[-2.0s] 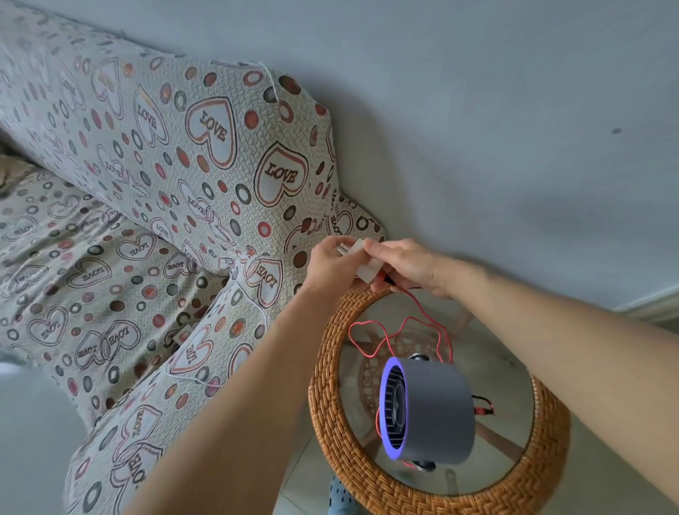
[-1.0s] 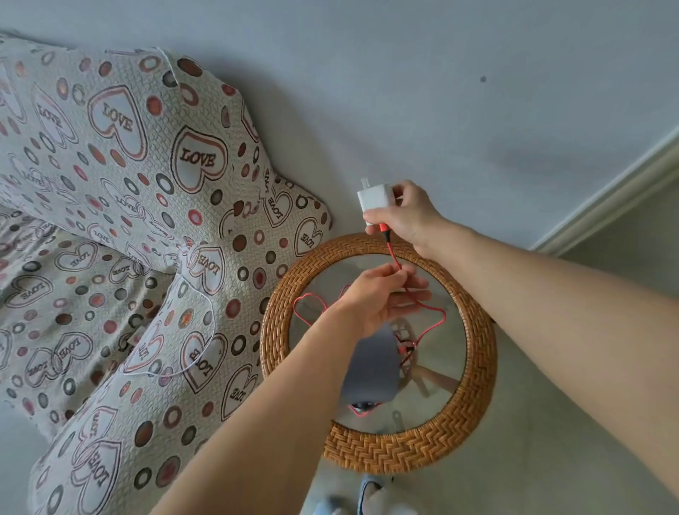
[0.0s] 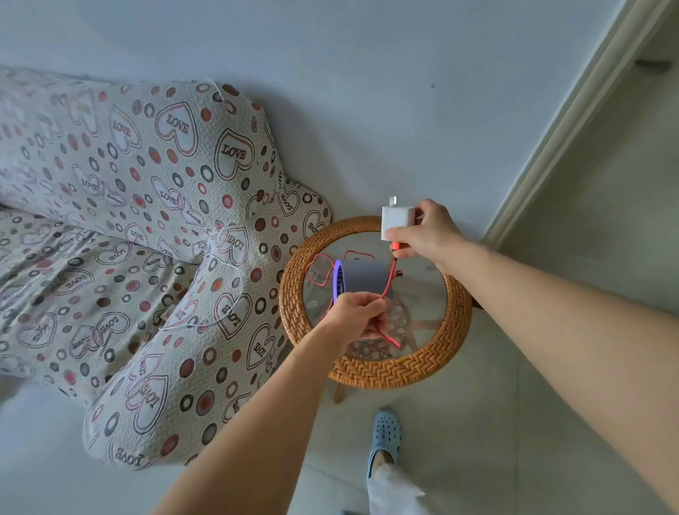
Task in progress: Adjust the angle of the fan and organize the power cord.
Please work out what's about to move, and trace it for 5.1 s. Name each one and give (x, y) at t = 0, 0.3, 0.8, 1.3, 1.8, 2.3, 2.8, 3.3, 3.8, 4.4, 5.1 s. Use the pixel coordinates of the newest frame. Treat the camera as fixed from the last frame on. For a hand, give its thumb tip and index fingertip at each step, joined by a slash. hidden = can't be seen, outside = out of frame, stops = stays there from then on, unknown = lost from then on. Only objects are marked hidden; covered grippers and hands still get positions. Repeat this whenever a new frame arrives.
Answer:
red power cord with white plug adapter: (397, 222) (391, 200) (419, 137) (418, 120) (391, 83) (405, 93) (426, 141) (406, 133) (461, 156) (429, 187) (422, 278)
left hand: (383, 305)/(390, 307) (318, 323)/(319, 335) (240, 252)/(242, 254) (248, 185)/(254, 190) (310, 96)/(322, 103) (357, 6)/(370, 30) outside outside (325, 76)/(321, 103) (348, 36)/(359, 43) (428, 70)/(440, 96)
right hand: (386, 235)/(403, 217) (376, 211)/(401, 200) (404, 141)/(426, 135) (408, 132)/(428, 120) (381, 95)/(387, 90) (411, 103)/(412, 89) (427, 50)/(416, 62) outside outside (431, 39)/(444, 42) (437, 98)/(443, 127)

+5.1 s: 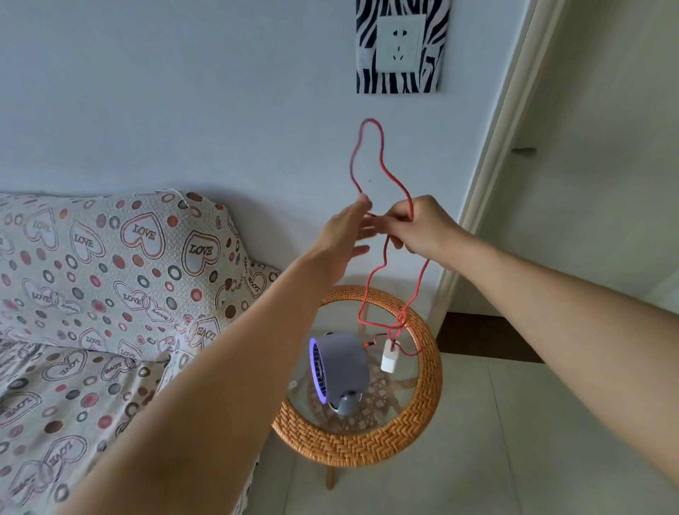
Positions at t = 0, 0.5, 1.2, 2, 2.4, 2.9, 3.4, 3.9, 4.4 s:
red power cord with white plug adapter: (390, 357) (436, 341) (458, 384) (528, 473) outside outside outside (443, 506) (453, 486)
left hand: (364, 196)/(376, 209) (409, 298)/(422, 310) (403, 342)/(419, 357) (355, 434)/(371, 448) (359, 440)/(378, 454) (352, 424)/(359, 439) (379, 431)/(369, 433) (388, 410)/(393, 441) (346, 397)/(349, 428)
right hand: (375, 216)/(383, 234) (439, 169)/(434, 182) (516, 159)/(500, 177) (479, 304)/(480, 325) (489, 375)/(474, 370) (451, 400)/(440, 410) (433, 407)/(425, 414) (409, 409)/(406, 417) (427, 434)/(443, 449)

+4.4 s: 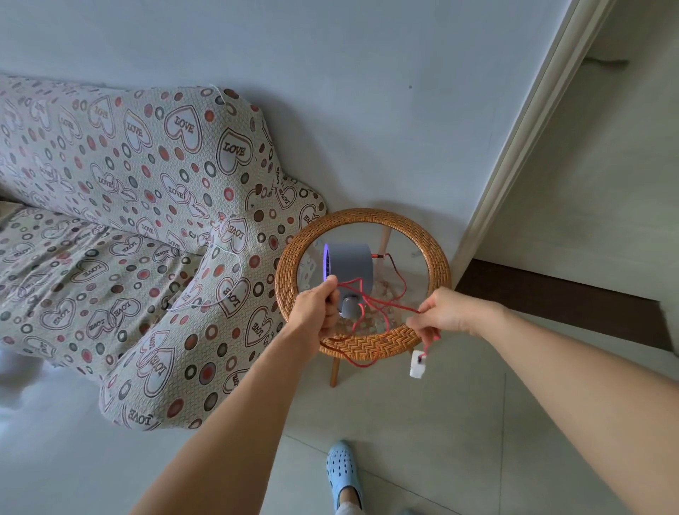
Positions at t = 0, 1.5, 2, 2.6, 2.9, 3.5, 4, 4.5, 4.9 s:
red power cord with white plug adapter: (418, 364) (376, 305) (400, 289) (380, 308) (384, 289) (389, 283) (396, 264) (413, 257) (415, 264)
left hand: (336, 278)/(332, 300) (395, 311)/(390, 312) (348, 299)/(348, 305) (323, 294)/(330, 315) (335, 326)/(342, 340) (340, 320)/(304, 304) (390, 281)/(376, 252) (375, 314)/(388, 312) (391, 304)/(393, 315)
right hand: (407, 324)/(418, 337) (374, 293)/(384, 303) (395, 277)/(383, 300) (377, 295)/(364, 316) (383, 277)/(369, 288) (385, 271)/(383, 279) (392, 250)/(386, 265) (417, 247)/(408, 257) (421, 257)/(410, 267)

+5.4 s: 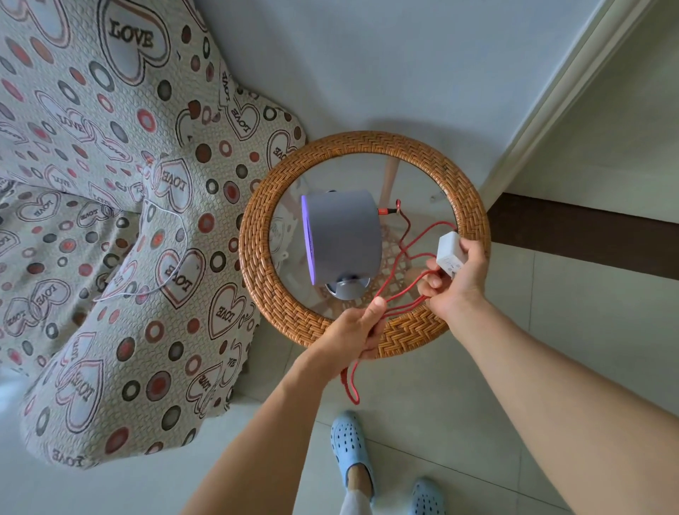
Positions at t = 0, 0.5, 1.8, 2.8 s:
red power cord with white plug adapter: (451, 253) (436, 255) (383, 292) (425, 396)
left hand: (384, 295)/(374, 334) (362, 302)/(369, 312) (366, 309)/(363, 300) (365, 436)/(375, 412)
right hand: (454, 241)/(442, 260) (441, 241)/(426, 257) (390, 289)/(396, 285) (428, 418)/(422, 433)

